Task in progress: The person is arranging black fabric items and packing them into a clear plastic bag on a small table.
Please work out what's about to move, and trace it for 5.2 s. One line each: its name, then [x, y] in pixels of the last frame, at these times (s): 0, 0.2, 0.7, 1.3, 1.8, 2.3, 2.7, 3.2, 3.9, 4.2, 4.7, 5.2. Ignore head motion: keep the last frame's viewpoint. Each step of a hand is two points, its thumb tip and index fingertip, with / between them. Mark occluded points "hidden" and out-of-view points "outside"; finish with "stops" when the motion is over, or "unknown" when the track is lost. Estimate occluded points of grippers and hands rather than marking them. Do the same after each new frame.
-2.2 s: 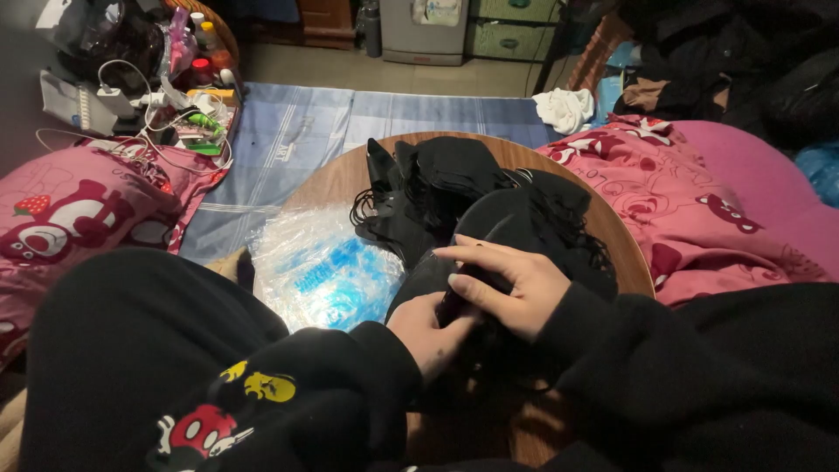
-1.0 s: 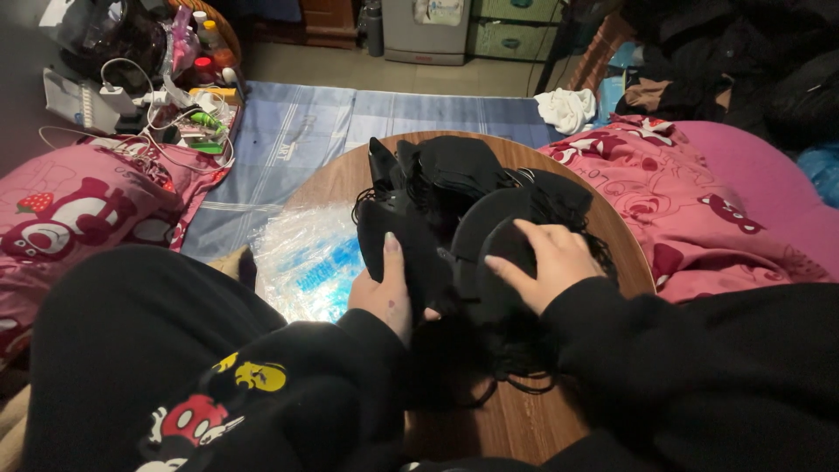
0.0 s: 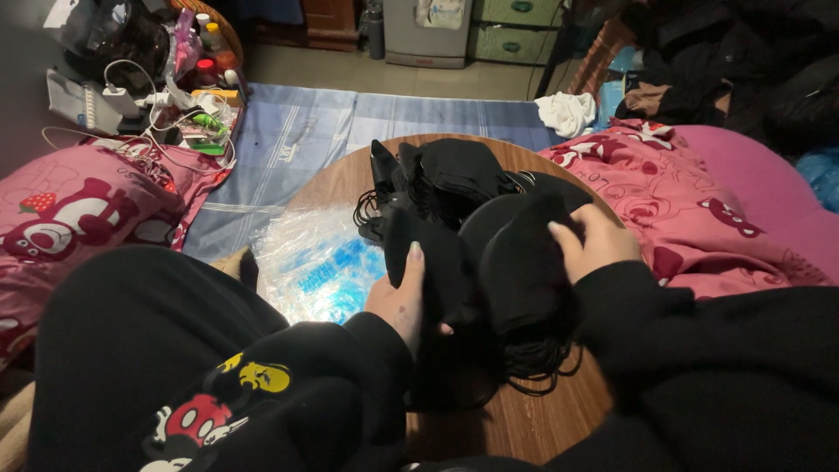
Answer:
stack of black face masks: [433, 275] [439, 281] [430, 275] [447, 278] [463, 287] [459, 293] [456, 290] [443, 272] [459, 282] [464, 282] [460, 280] [440, 275]
black face mask: [527, 260] [557, 225] [487, 256] [474, 273] hidden hidden hidden hidden hidden hidden hidden hidden
black face mask: hidden hidden hidden hidden hidden hidden hidden hidden [512, 262] [515, 262] [523, 260] [571, 218]
left hand: [437, 238]/[430, 276] [447, 240]/[435, 282] [475, 244]/[466, 283] [476, 252]/[464, 276] [489, 268]/[474, 292] [477, 300]/[467, 319] [473, 295]/[463, 329] [429, 234]/[428, 287] [484, 277]/[471, 317] [486, 285]/[471, 332] [486, 282]/[472, 322] [468, 268]/[455, 307]
right hand: [556, 230]/[572, 222] [589, 197]/[605, 197] [503, 237]/[520, 203] [480, 254]/[478, 226] [479, 255]/[474, 236] [455, 275]/[440, 240] [457, 277]/[439, 251] [499, 256]/[498, 237] [514, 277]/[535, 224] [511, 275]/[531, 218] [540, 237]/[557, 224] [588, 169]/[592, 175]

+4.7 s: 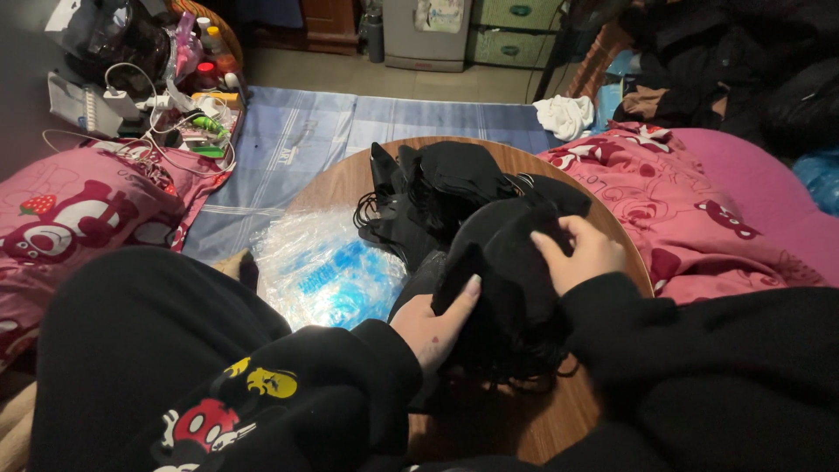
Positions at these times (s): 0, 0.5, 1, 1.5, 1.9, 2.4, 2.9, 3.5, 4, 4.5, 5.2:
stack of black face masks: [459, 282] [439, 277] [432, 277] [438, 280] [462, 295] [456, 291] [460, 302] [459, 295] [440, 276] [448, 281] [463, 286]
black face mask: [522, 262] [570, 221] [493, 280] [477, 281] hidden hidden hidden hidden hidden hidden hidden
left hand: [485, 284]/[471, 324] [467, 270]/[454, 309] [465, 244]/[450, 294] [479, 254]/[465, 291] [486, 283]/[476, 305] [507, 299]/[486, 320] [496, 319]/[478, 343] [476, 297]/[461, 344] [402, 244]/[432, 298] [439, 238]/[430, 284] [495, 275]/[480, 312]
right hand: [539, 239]/[556, 227] [586, 171]/[590, 178] [489, 245]/[500, 230] [480, 253]/[487, 237] [475, 262]/[470, 245] [466, 282]/[461, 236] [456, 291]/[442, 251] [463, 288]/[450, 254] [483, 275]/[488, 249] [508, 251]/[513, 245] [515, 278]/[532, 231]

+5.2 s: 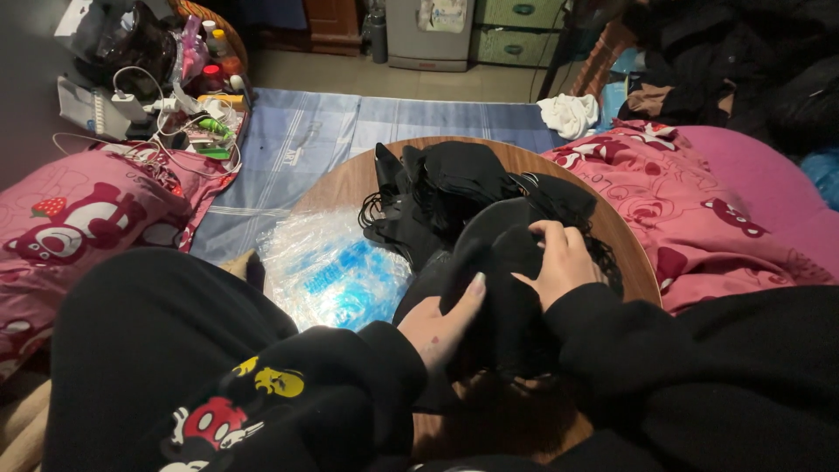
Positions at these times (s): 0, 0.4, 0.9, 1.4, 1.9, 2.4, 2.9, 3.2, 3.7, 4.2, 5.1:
stack of black face masks: [465, 285] [465, 285] [462, 289] [459, 288] [442, 278] [470, 289] [472, 288] [463, 291] [456, 288] [454, 283] [421, 271]
black face mask: [516, 269] [517, 269] [527, 251] [557, 222] [494, 270] hidden hidden hidden hidden hidden hidden
left hand: [497, 273]/[483, 310] [492, 277]/[481, 316] [483, 270]/[474, 309] [478, 267]/[469, 307] [478, 235]/[475, 293] [523, 279]/[493, 298] [499, 293]/[484, 311] [487, 307]/[469, 311] [471, 287]/[470, 314] [444, 241]/[440, 286] [407, 221]/[411, 270]
right hand: [518, 277]/[535, 230] [526, 261]/[539, 248] [549, 220]/[564, 218] [604, 178]/[619, 183] [500, 237]/[517, 219] [489, 247]/[485, 238] [483, 250]/[484, 225] [458, 273]/[444, 242] [455, 276]/[444, 229] [485, 263]/[483, 241] [508, 288]/[527, 236]

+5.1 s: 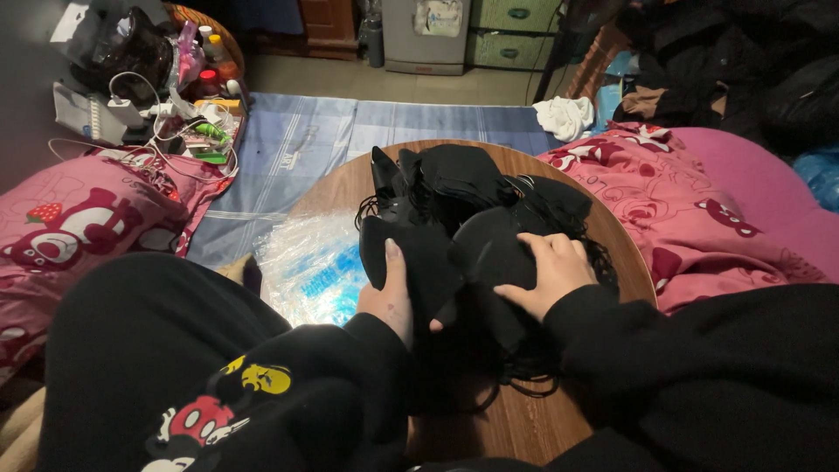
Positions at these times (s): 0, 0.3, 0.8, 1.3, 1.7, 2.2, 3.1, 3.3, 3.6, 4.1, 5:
stack of black face masks: [417, 273] [416, 273] [420, 276] [437, 285] [439, 279] [460, 289] [453, 291] [455, 282] stops
black face mask: [505, 275] [507, 276] [520, 269] [513, 243] [472, 274] hidden hidden hidden hidden hidden hidden
left hand: [403, 223]/[408, 272] [404, 225]/[408, 273] [412, 223]/[409, 276] [452, 243]/[436, 282] [486, 241]/[474, 282] [484, 269]/[471, 287] [459, 296]/[455, 308] [459, 301]/[455, 299] [455, 317]/[452, 297] [466, 303]/[453, 299] [464, 303]/[454, 299]
right hand: [505, 290]/[523, 238] [509, 286]/[527, 240] [543, 238]/[561, 230] [542, 208]/[555, 197] [481, 252]/[486, 233] [476, 261]/[475, 242] [448, 286]/[435, 248] [450, 269]/[451, 211] [447, 274]/[459, 231] stops

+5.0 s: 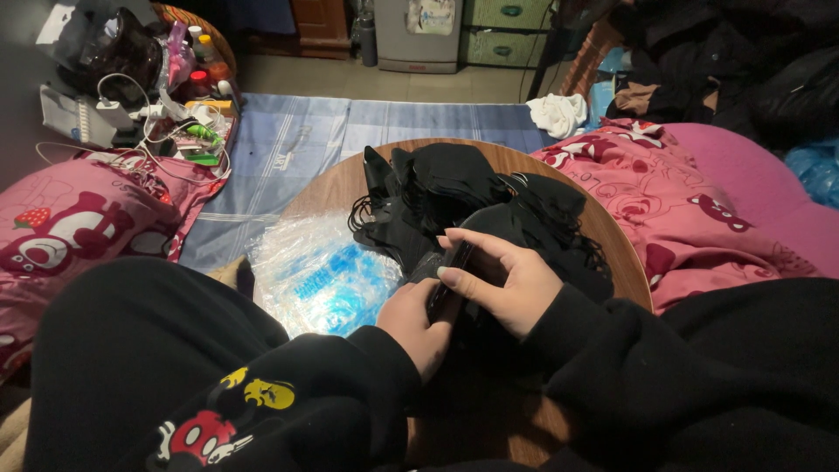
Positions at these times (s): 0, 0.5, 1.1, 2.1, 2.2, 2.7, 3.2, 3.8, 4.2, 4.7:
stack of black face masks: [450, 281] [450, 281] [417, 275] [425, 279] [426, 278] [442, 281] [454, 286] [455, 302] [453, 300] [447, 285]
black face mask: hidden hidden [499, 267] [529, 227] [509, 237] [460, 277] hidden hidden hidden hidden
left hand: [457, 301]/[447, 296] [455, 307]/[448, 298] [410, 248]/[405, 273] [446, 241]/[424, 280] [417, 258]/[433, 288] [470, 254]/[450, 283] [478, 283]/[461, 291] [494, 322]/[476, 329] [476, 317]/[464, 334] [453, 258]/[441, 300]
right hand: [437, 276]/[446, 231] [435, 277]/[443, 230] [501, 286]/[518, 245] [565, 203]/[573, 198] [537, 217]/[557, 206] [461, 258]/[463, 234] [466, 258]/[462, 242] [447, 278]/[435, 257] [443, 285]/[430, 263] [473, 279]/[471, 253]

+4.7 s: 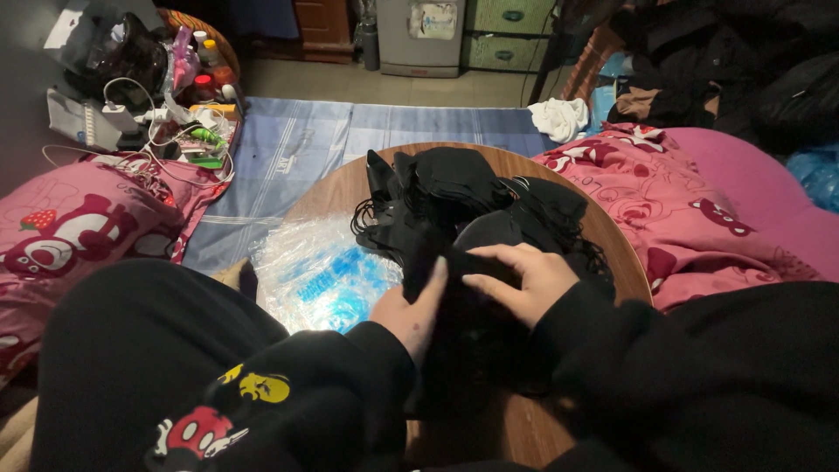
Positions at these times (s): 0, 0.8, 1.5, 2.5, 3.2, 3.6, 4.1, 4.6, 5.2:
stack of black face masks: [448, 286] [399, 266] [410, 265] [409, 270] [426, 277] [446, 282] [450, 286] stops
black face mask: hidden [494, 262] [505, 248] [466, 262] [459, 273] [457, 278] hidden hidden hidden
left hand: [455, 259]/[442, 301] [397, 234]/[396, 275] [411, 236]/[405, 278] [434, 236]/[426, 287] [466, 252]/[444, 292] [472, 261]/[449, 287] [477, 272]/[458, 288] stops
right hand: [475, 280]/[472, 254] [503, 281]/[528, 235] [536, 234]/[549, 231] [497, 242]/[508, 206] [479, 251]/[483, 223] [469, 255]/[467, 229] [468, 257]/[464, 232] [466, 262]/[463, 237] [468, 265]/[463, 240]

